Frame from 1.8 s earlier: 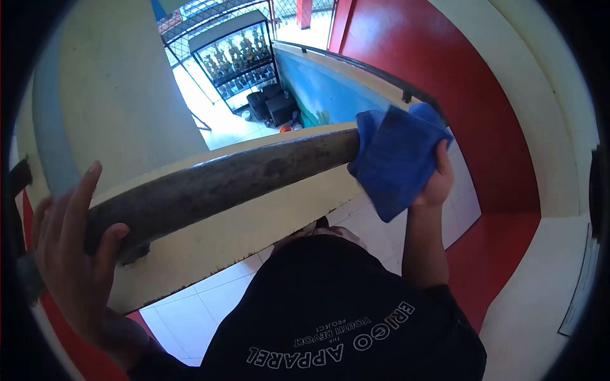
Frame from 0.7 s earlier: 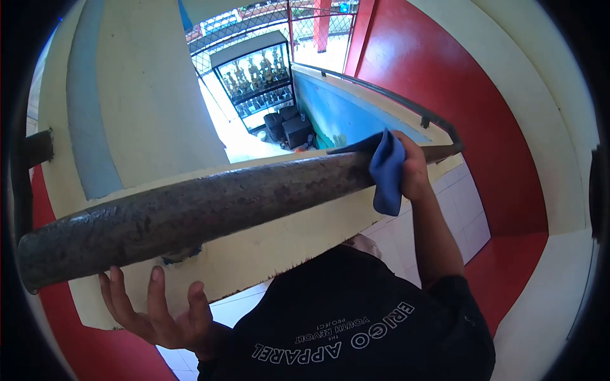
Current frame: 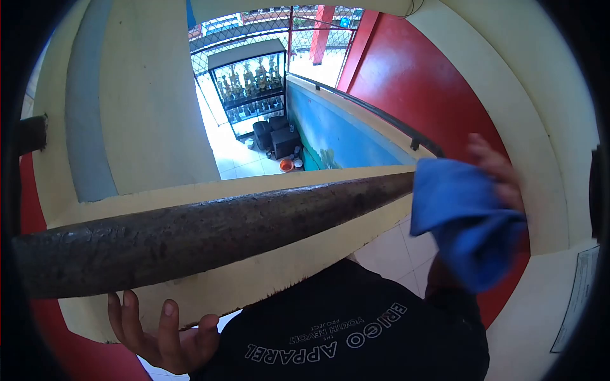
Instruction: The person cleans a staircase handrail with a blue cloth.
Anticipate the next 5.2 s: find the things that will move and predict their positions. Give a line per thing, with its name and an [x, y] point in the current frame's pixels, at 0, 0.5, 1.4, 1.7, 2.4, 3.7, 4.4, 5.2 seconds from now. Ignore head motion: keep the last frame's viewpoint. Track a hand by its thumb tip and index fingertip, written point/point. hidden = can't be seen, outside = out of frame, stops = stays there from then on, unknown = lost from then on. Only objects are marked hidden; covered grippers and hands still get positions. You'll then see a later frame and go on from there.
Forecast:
blue cloth: [465, 217] [385, 194] [356, 199] [387, 191] [342, 202] [420, 221] [399, 201] [364, 222]
left hand: [208, 319]/[162, 299] [206, 327]/[157, 304] [200, 330]/[151, 302] [196, 331]/[144, 301] [191, 326]/[140, 297] [207, 325]/[155, 296] [207, 319]/[159, 296] [202, 310]/[153, 285]
right hand: [506, 217]/[496, 161] [389, 173]/[384, 161] [364, 207]/[365, 189] [394, 206]/[394, 195] [349, 219]/[355, 190] [439, 211]/[422, 202] [394, 197]/[395, 194] [364, 233]/[360, 209]

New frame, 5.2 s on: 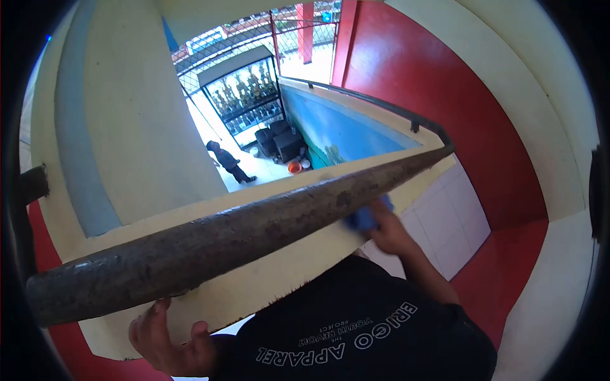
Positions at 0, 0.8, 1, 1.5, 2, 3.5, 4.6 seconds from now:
blue cloth: [364, 217] [339, 229] [357, 216] [350, 232] [376, 221] [387, 174] [388, 170]
left hand: [196, 320]/[154, 301] [219, 297]/[181, 309] [203, 297]/[168, 311] [188, 303]/[162, 316] [176, 318]/[163, 322] [183, 327]/[149, 308] [179, 303]/[148, 302]
right hand: [366, 228]/[358, 204] [350, 235]/[331, 216] [357, 226]/[349, 204] [364, 234]/[346, 216] [390, 230]/[377, 209] [393, 194]/[389, 168] [397, 190]/[397, 168]

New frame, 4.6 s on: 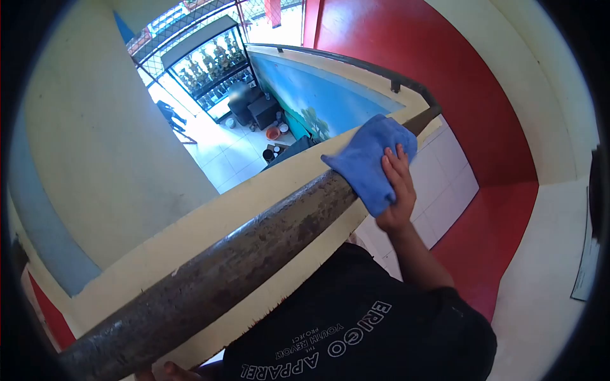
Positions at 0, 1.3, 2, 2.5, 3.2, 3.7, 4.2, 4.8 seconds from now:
blue cloth: [370, 160] [389, 124] [392, 124] [391, 122] [386, 133] [405, 119] [416, 111] [425, 120]
left hand: [168, 365]/[145, 355] outside/[144, 361] [157, 377]/[139, 361] outside/[140, 368] [136, 356]/[125, 350] unknown
right hand: [381, 183]/[381, 158] [401, 126]/[394, 123] [405, 129]/[394, 121] [403, 130]/[394, 119] [390, 151]/[395, 132] unknown

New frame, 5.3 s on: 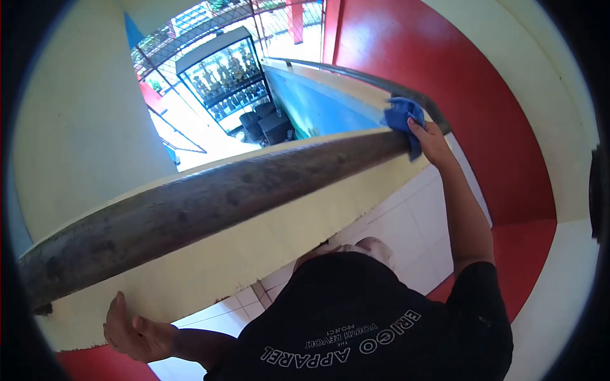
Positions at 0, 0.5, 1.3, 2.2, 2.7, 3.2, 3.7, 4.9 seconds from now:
blue cloth: [405, 119] [360, 154] [363, 190] [410, 134] [422, 134] [371, 113] [254, 150] [383, 163]
left hand: [130, 318]/[113, 298] [130, 319]/[115, 299] [141, 324]/[120, 303] [141, 328]/[117, 306] [140, 329]/[117, 308] [136, 324]/[116, 303] [134, 333]/[113, 307] [160, 327]/[139, 313]
right hand: [400, 125]/[392, 126] [361, 184]/[354, 157] [400, 160]/[378, 151] [411, 148]/[410, 140] [421, 142]/[419, 140] [379, 110]/[376, 124] [261, 149]/[286, 154] [385, 173]/[384, 151]

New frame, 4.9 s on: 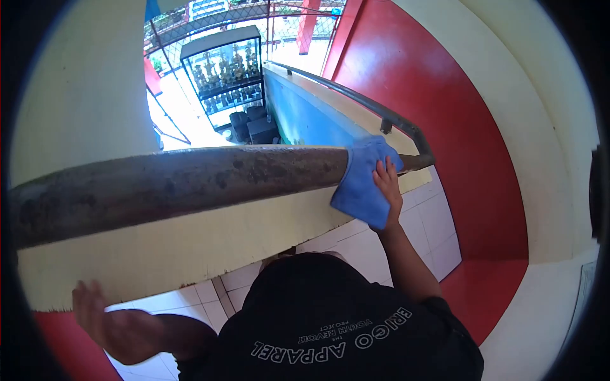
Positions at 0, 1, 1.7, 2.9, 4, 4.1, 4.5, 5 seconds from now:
blue cloth: [364, 183] [346, 224] [313, 191] [270, 178] [374, 172] [369, 172] [383, 168] [373, 166]
left hand: [126, 305]/[106, 287] [366, 152]/[358, 134] [285, 194]/[284, 121] [210, 265]/[182, 171] [116, 194]/[75, 124] [116, 191]/[75, 126] [115, 172]/[77, 127] [97, 167]/[73, 133]
right hand: [364, 193]/[367, 172] [351, 217]/[384, 168] [320, 190]/[331, 138] [306, 196]/[301, 144] [378, 182]/[382, 143] [377, 180]/[379, 147] [386, 176]/[392, 151] [378, 175]/[371, 148]

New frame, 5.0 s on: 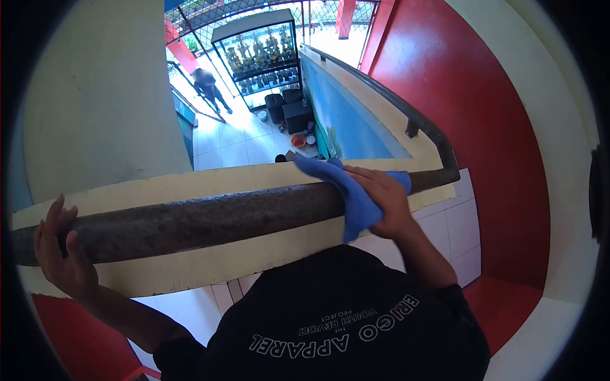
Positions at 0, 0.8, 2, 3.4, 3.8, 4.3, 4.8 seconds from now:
blue cloth: [355, 196] [389, 186] [431, 175] [144, 216] [51, 266] [42, 277] hidden
left hand: [70, 229]/[56, 196] [64, 225]/[56, 197] [57, 227]/[54, 202] [73, 299]/[63, 288] [82, 312]/[64, 300] unknown
right hand: [361, 206]/[354, 174] [395, 194]/[397, 172] [432, 180]/[433, 170] [143, 221]/[134, 188] [63, 275]/[33, 248] unknown

